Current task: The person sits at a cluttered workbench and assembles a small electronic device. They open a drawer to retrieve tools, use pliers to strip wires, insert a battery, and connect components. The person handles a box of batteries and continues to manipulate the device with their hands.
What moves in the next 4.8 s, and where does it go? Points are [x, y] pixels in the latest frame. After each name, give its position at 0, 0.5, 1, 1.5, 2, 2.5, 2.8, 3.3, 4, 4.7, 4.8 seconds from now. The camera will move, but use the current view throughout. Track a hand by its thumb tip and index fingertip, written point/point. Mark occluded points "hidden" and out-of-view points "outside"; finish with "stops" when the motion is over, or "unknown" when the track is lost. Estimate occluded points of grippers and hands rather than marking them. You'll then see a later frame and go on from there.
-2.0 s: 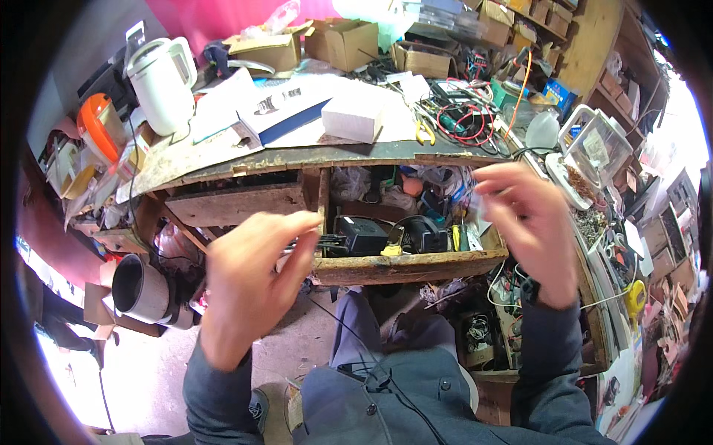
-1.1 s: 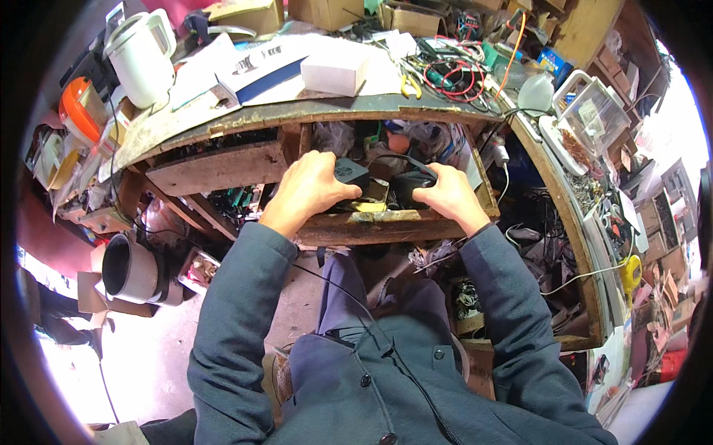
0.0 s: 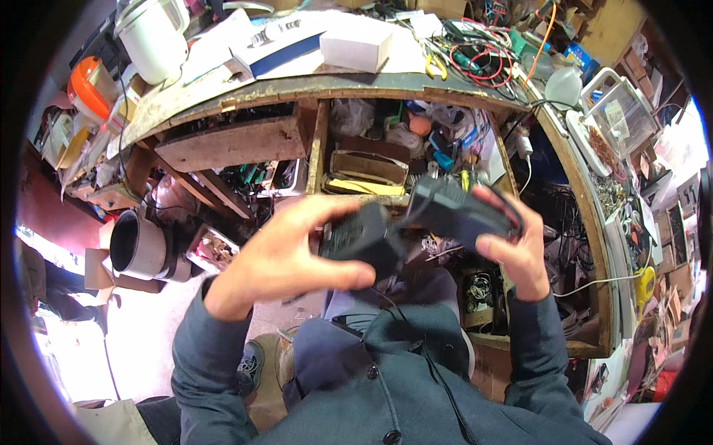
black power adapter: [360, 241] [357, 258] [346, 226] [339, 200] [345, 198] [345, 206] hidden hidden hidden hidden hidden
black device with strap: [459, 214] [407, 266] hidden hidden hidden hidden hidden hidden hidden hidden hidden
left hand: [366, 283]/[364, 206] [356, 278]/[337, 253] [358, 228]/[355, 213] [364, 216]/[344, 199] [363, 215]/[343, 199] [366, 221]/[348, 202] [362, 221]/[344, 206] [358, 220]/[345, 206] [359, 217]/[350, 207] [338, 226]/[336, 217] [329, 227]/[329, 218]
right hand: [481, 245]/[479, 189] [412, 283]/[419, 257] [396, 238]/[405, 227] [410, 237]/[415, 231] [411, 245]/[415, 238] [411, 247]/[415, 240] [411, 247]/[414, 240] [408, 245]/[410, 237] [400, 229]/[404, 202] [399, 226]/[417, 207] [398, 224]/[414, 203]

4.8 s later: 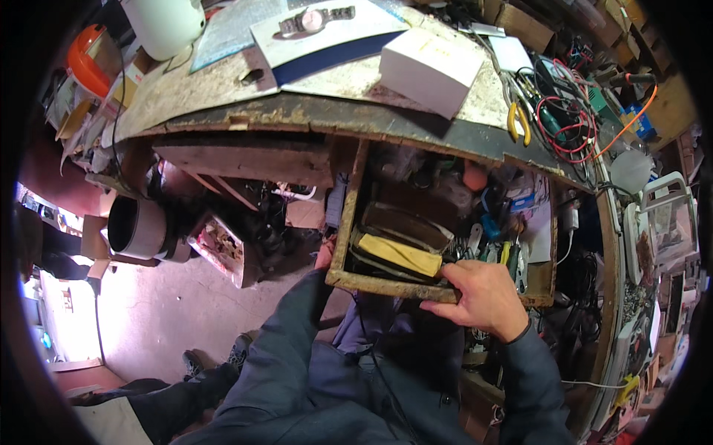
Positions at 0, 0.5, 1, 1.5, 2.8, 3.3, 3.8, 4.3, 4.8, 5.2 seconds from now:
small white box base: [427, 86] [427, 86] [427, 86] [427, 86] [451, 99] [429, 97] [424, 98] [443, 92] [438, 93] [432, 96]
small white box lid: [433, 63] [433, 63] [433, 63] [433, 63] [433, 63] [441, 70] [445, 72] [494, 18] [520, 65] [520, 65]
left hand: [345, 243]/[347, 232] [318, 355]/[310, 350] [312, 356]/[306, 348] [307, 349]/[303, 342] [433, 115]/[406, 69] [426, 132]/[378, 62] [450, 140]/[381, 52] [447, 139]/[383, 67] [449, 143]/[392, 70] [451, 143]/[398, 71]
right hand: [431, 303]/[453, 280] [435, 306]/[454, 272] [448, 315]/[473, 296] [436, 305]/[464, 290] [460, 262]/[480, 260] [448, 118]/[463, 52] [442, 95]/[474, 61] [488, 39]/[522, 25] [468, 93]/[471, 92] [440, 96]/[457, 91]

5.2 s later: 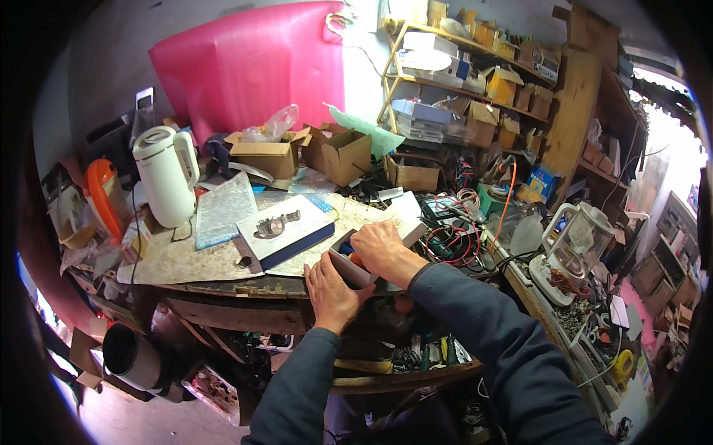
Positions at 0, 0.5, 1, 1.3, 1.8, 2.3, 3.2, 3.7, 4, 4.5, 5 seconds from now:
small white box base: [350, 263] [349, 263] [351, 255] [351, 228] [360, 225] stops
orange-handled pry knife: [369, 253] [383, 250] [398, 246] [414, 313] [416, 311] [397, 324] [391, 326] [395, 323] [405, 320] [394, 339] [390, 351]
metal wristwatch: [275, 226] [275, 226] [275, 226] [275, 226] [275, 226] [275, 226] [273, 222] [268, 215] [293, 286] [349, 349] [339, 356]
left hand: [371, 287]/[327, 251] [370, 287]/[326, 253] [365, 281]/[320, 252] [366, 252]/[326, 226] [400, 272]/[383, 257] [370, 311]/[367, 310] [273, 230]/[265, 222] [275, 217]/[271, 217] [284, 282]/[300, 282] [343, 352]/[350, 336] [337, 362]/[336, 332]
right hand: [358, 259]/[368, 252] [364, 250]/[363, 236] [397, 252]/[401, 254] [411, 316]/[414, 313] [414, 315]/[412, 312] [398, 327]/[396, 326] [394, 329]/[393, 328] [396, 326]/[397, 326] [401, 324]/[402, 320] [366, 347]/[383, 347] [356, 366]/[381, 357]

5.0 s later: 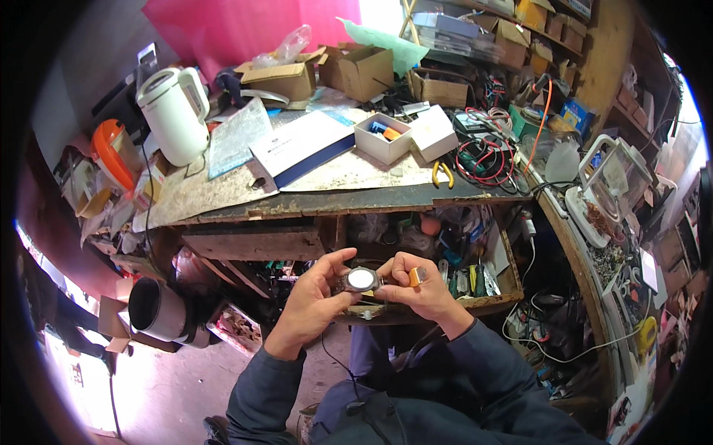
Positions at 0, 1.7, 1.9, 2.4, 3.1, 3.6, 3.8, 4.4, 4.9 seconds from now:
orange-handled pry knife: [417, 276] [381, 319] [389, 319] [398, 312] [383, 296] [388, 301] [388, 302] [377, 312] [379, 315]
metal wristwatch: [360, 280] [350, 282] [353, 288] [350, 299] [346, 305] [329, 312] [332, 313] [347, 322] [352, 326]
left hand: [357, 287]/[357, 252] [345, 284]/[347, 262] [357, 296]/[359, 272] [358, 306]/[365, 288] [360, 312]/[356, 284] [318, 303]/[349, 294] [327, 305]/[351, 294] [360, 324]/[364, 311] [365, 328]/[366, 320]
right hand: [378, 293]/[406, 283] [380, 304]/[382, 296] [382, 300]/[386, 297] [391, 298]/[397, 294] [380, 306]/[382, 301] [385, 299]/[390, 304] [386, 299]/[390, 305] [372, 318]/[378, 319] [375, 320]/[380, 318]

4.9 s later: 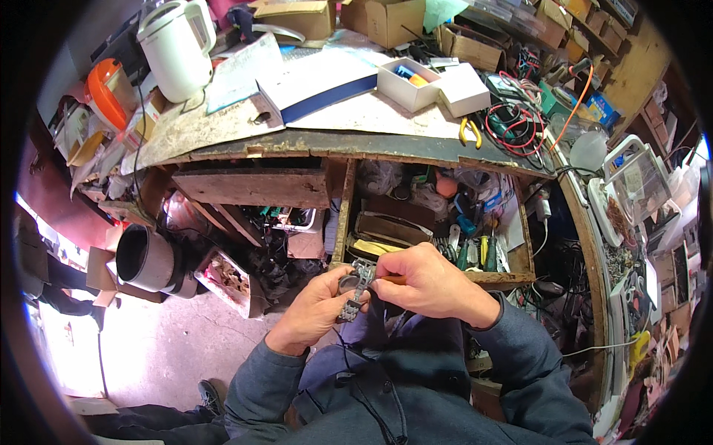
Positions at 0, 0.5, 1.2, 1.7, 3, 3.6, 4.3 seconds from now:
orange-handled pry knife: [387, 279] hidden hidden hidden [446, 116] stops
metal wristwatch: [354, 289] [362, 298] [358, 300] [362, 292] [389, 108] [433, 129] [440, 197]
left hand: [370, 293]/[371, 283] [373, 304]/[378, 289] [372, 308]/[373, 294] [373, 305]/[376, 294] [389, 113]/[378, 107] [420, 124]/[422, 114] [432, 195]/[433, 185]
right hand: [383, 286]/[387, 283] [384, 296]/[393, 295] [382, 301]/[387, 301] [382, 298]/[395, 305] [426, 212]/[424, 202] [431, 205]/[428, 200] [449, 197]/[440, 189]

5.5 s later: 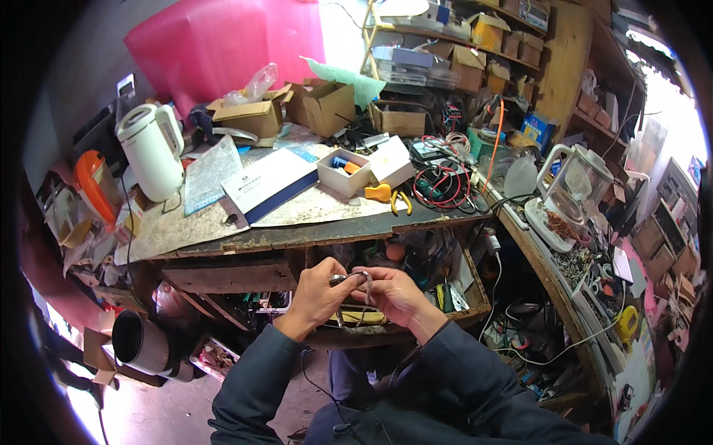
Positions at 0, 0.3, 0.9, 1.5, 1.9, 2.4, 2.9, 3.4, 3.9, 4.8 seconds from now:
metal wristwatch: [350, 284] [347, 303] [338, 309] [347, 315] [339, 308] [333, 307] [324, 291] [309, 289] [305, 296] [296, 301]
round metal watch back: [367, 285] [385, 228] [374, 217] stops
glasses case with yellow cloth: [363, 315] [363, 315] [363, 315] [363, 315] [363, 315] [363, 315] [363, 315] [354, 308] [349, 319] [350, 279]
left hand: [357, 276]/[341, 279] [345, 291]/[350, 308] [338, 293]/[346, 304] [325, 287]/[357, 307] [337, 318]/[343, 294] [327, 318]/[328, 291] [317, 301]/[318, 281] [305, 297]/[298, 280] [299, 303]/[290, 285] [294, 307]/[281, 290]
right hand: [365, 284]/[354, 272] [386, 226]/[383, 217] [353, 289]/[338, 280] [347, 300]/[349, 291] [339, 296]/[343, 288] [345, 300]/[343, 287] [377, 266]/[372, 251] [389, 298]/[390, 291] [380, 327]/[374, 311] [383, 305]/[379, 301]

